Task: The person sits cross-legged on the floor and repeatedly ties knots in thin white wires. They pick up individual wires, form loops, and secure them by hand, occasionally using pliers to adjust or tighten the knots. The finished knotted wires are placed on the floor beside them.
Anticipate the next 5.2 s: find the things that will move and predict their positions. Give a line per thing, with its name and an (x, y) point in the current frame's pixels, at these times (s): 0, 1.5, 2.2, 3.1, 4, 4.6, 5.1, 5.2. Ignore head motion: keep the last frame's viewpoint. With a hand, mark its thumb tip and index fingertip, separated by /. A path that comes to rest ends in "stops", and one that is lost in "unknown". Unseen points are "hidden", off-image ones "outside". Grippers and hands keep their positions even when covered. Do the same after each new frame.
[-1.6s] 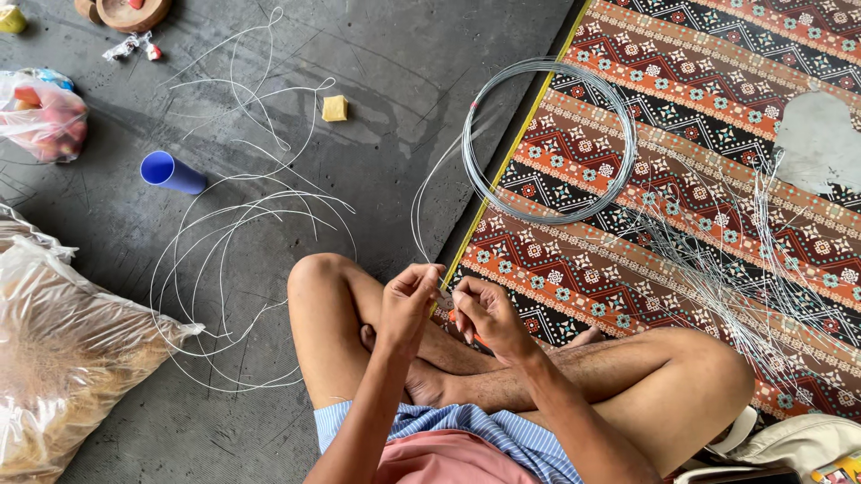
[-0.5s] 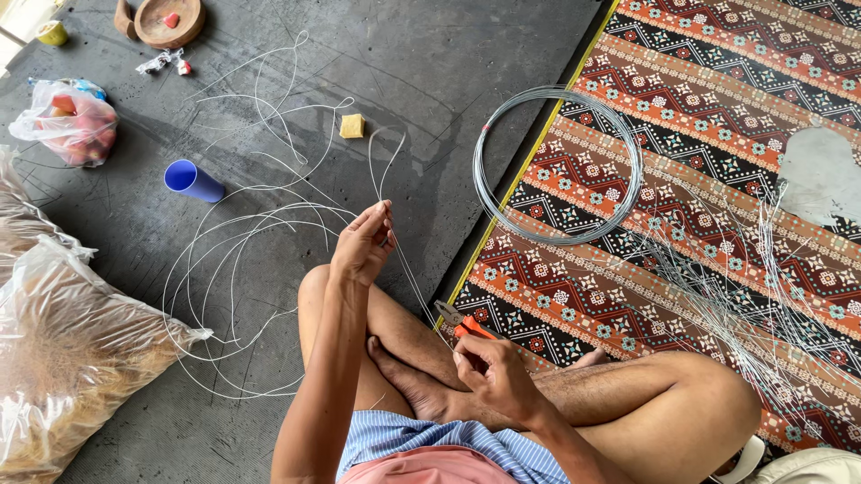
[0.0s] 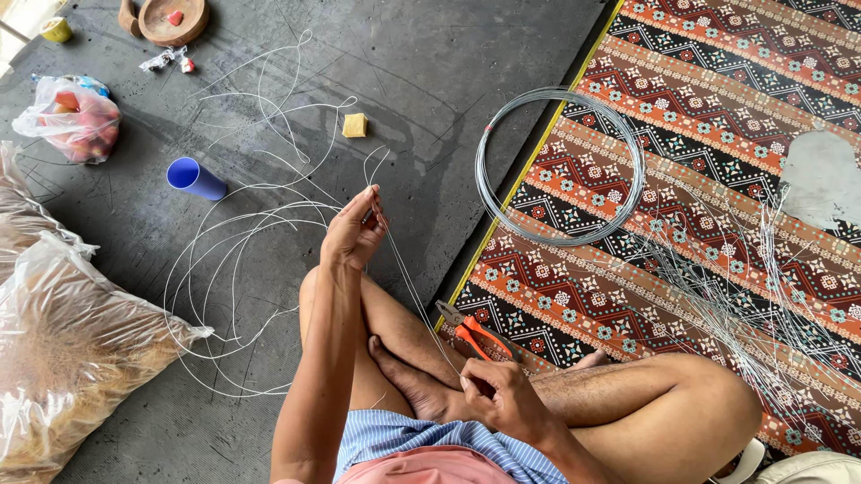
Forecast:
thin white wire: (386, 229) (396, 232) (388, 217) (393, 223) (452, 241) stops
left hand: (369, 190)/(375, 189) (368, 180)/(376, 178) (365, 169)/(367, 169) (368, 178)/(371, 184) (448, 225)/(451, 229) (449, 226)/(454, 230) stops
right hand: (466, 383)/(471, 386) (501, 405)/(504, 406) (514, 396)/(516, 391) (538, 397)/(561, 350) (464, 262)/(463, 262) (478, 253)/(481, 247) (462, 277)/(455, 261) (461, 276)/(456, 261)

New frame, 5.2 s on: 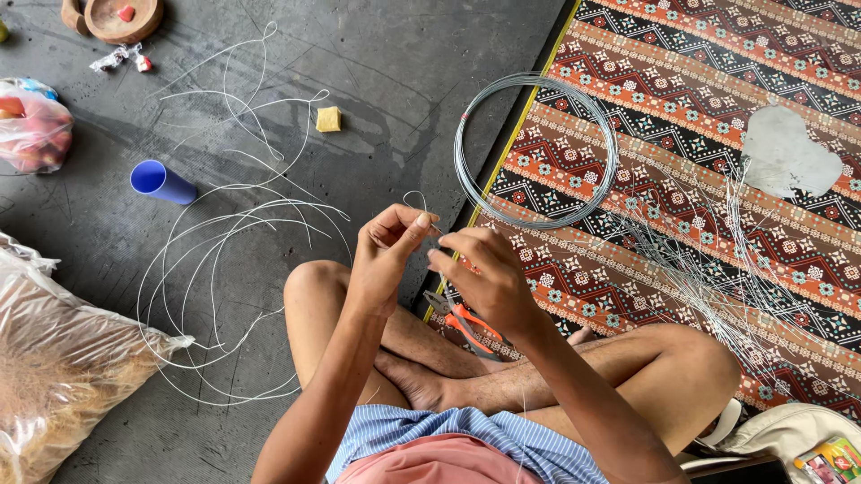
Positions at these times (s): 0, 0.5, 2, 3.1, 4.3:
thin white wire: (432, 227) (436, 230) (432, 232) (444, 247) (436, 245)
left hand: (427, 217)/(432, 222) (431, 225)/(434, 232) (422, 224)/(421, 231) (438, 246)/(444, 253) (431, 241)/(433, 249)
right hand: (439, 267)/(433, 251) (477, 225)/(472, 230) (483, 258)/(476, 245) (452, 256)/(455, 257) (449, 286)/(448, 271)

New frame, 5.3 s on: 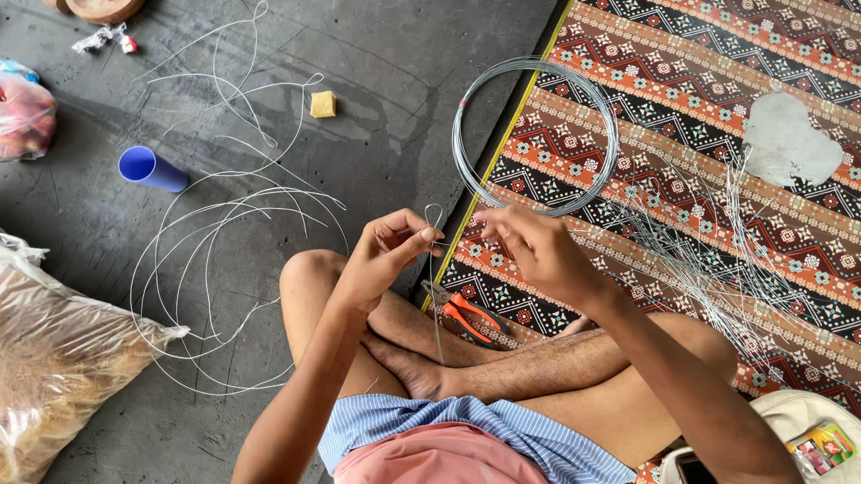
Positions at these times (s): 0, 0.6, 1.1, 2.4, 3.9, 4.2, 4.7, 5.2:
thin white wire: (433, 239) (424, 232) (343, 231) (255, 187) stops
thin white wire: hidden hidden hidden hidden (195, 242) (207, 240) (143, 265) (324, 246)
left hand: (431, 233)/(434, 239) (422, 225)/(422, 232) (335, 224)/(339, 228) (244, 228)/(221, 211) (198, 357)/(200, 343) (259, 347)/(262, 335) (17, 384)/(65, 367) (431, 293)/(429, 254)
right hand: (497, 238)/(477, 226) (464, 237)/(461, 240) (551, 234)/(545, 240) (537, 250)/(537, 246) (523, 248)/(520, 242) (515, 261)/(513, 254) (455, 269)/(444, 254) (374, 335)/(368, 326)

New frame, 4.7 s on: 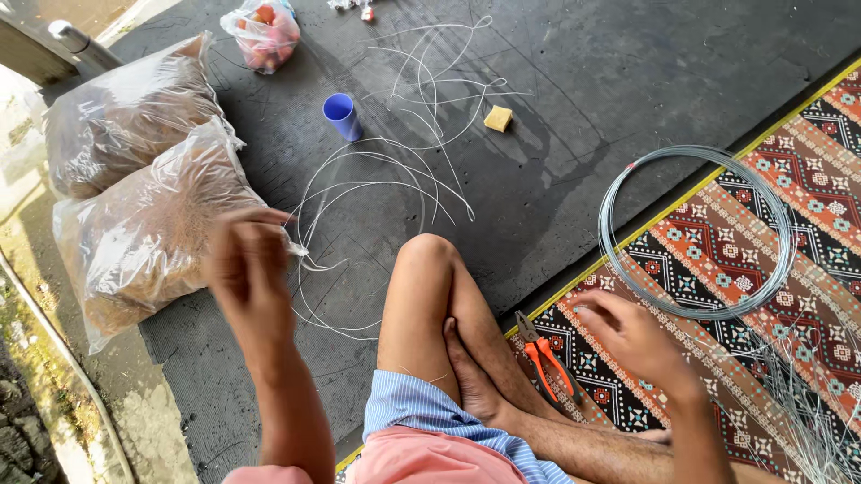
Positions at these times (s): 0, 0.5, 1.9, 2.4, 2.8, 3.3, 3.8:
thin white wire: (370, 186) (490, 236) (595, 150) (563, 221) (558, 198) (580, 152) (504, 189)
left hand: (266, 226)/(292, 231) (582, 319)/(595, 284) (503, 219)/(512, 231) (508, 242)/(516, 255) (529, 276)/(534, 271) (506, 223)/(541, 221) (473, 171)/(491, 179)
right hand: (580, 317)/(573, 299) (481, 335)/(477, 325) (692, 293)/(681, 254) (706, 311)/(656, 276) (698, 304)/(668, 314) (619, 300)/(602, 304) (572, 302)/(556, 311)

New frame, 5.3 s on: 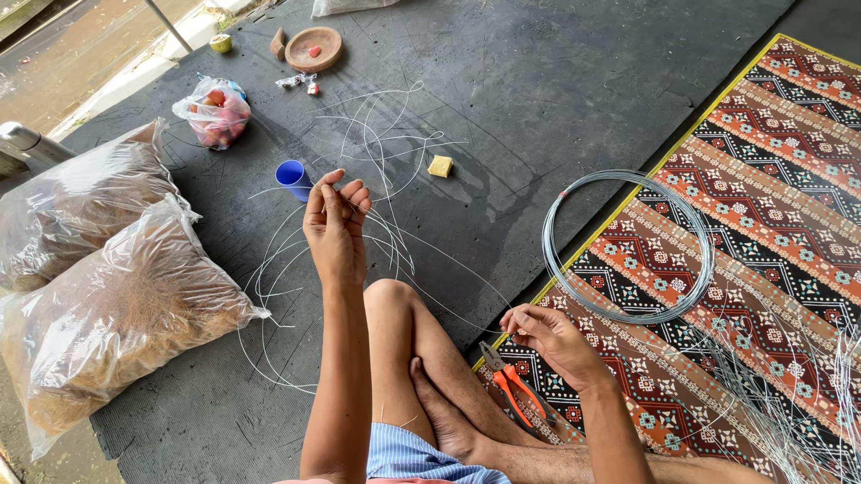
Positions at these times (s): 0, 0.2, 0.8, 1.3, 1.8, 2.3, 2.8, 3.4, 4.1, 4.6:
thin white wire: (383, 222) (386, 221) (388, 239) (435, 255) (522, 322) (523, 331) (518, 330) (513, 308) (509, 304) (508, 287)
left hand: (327, 188)/(342, 174) (327, 187)/(342, 177) (347, 194)/(366, 193) (421, 230)/(434, 232) (521, 318)/(526, 312) (520, 324)/(523, 316) (516, 326)/(522, 319) (514, 295)/(526, 299) (509, 287)/(522, 287) (498, 271)/(511, 267)
right hand: (520, 316)/(510, 328) (525, 316)/(518, 328) (528, 313)/(516, 327) (487, 335)/(485, 345) (530, 312)/(535, 303) (528, 314)/(531, 309) (524, 311)/(525, 313) (512, 313)/(502, 306) (514, 312)/(502, 319) (523, 315)/(506, 326)

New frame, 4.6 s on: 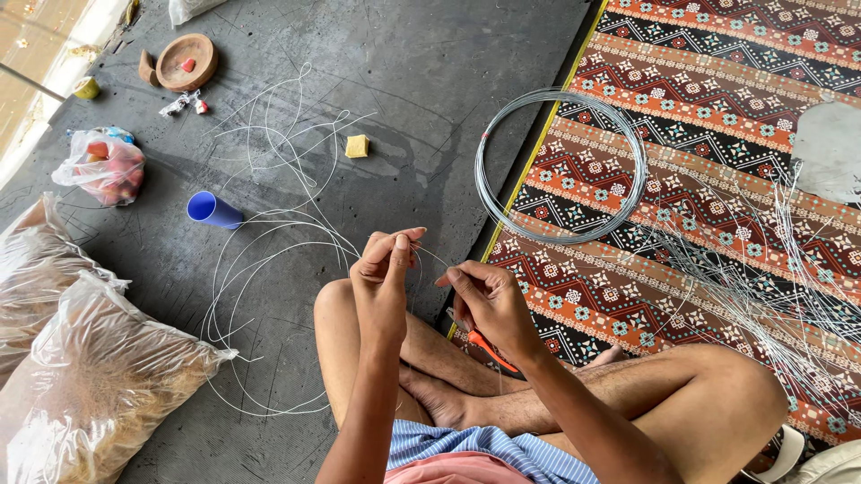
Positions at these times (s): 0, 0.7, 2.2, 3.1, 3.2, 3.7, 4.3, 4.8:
thin white wire: (425, 251) (412, 243) (488, 353) (389, 319) (400, 201) (490, 251) (361, 202) (385, 210)
left hand: (407, 240)/(421, 230) (385, 233)/(397, 224) (463, 249)/(475, 245) (481, 243)/(479, 227) (485, 259)/(484, 251) (488, 249)/(516, 241) (488, 241)/(494, 238) (451, 228)/(457, 222)
right hand: (450, 274)/(439, 289) (452, 271)/(439, 286) (483, 256)/(474, 250) (496, 246)/(501, 251) (507, 232)/(514, 241) (495, 243)/(501, 249) (510, 235)/(510, 234) (523, 235)/(521, 240)

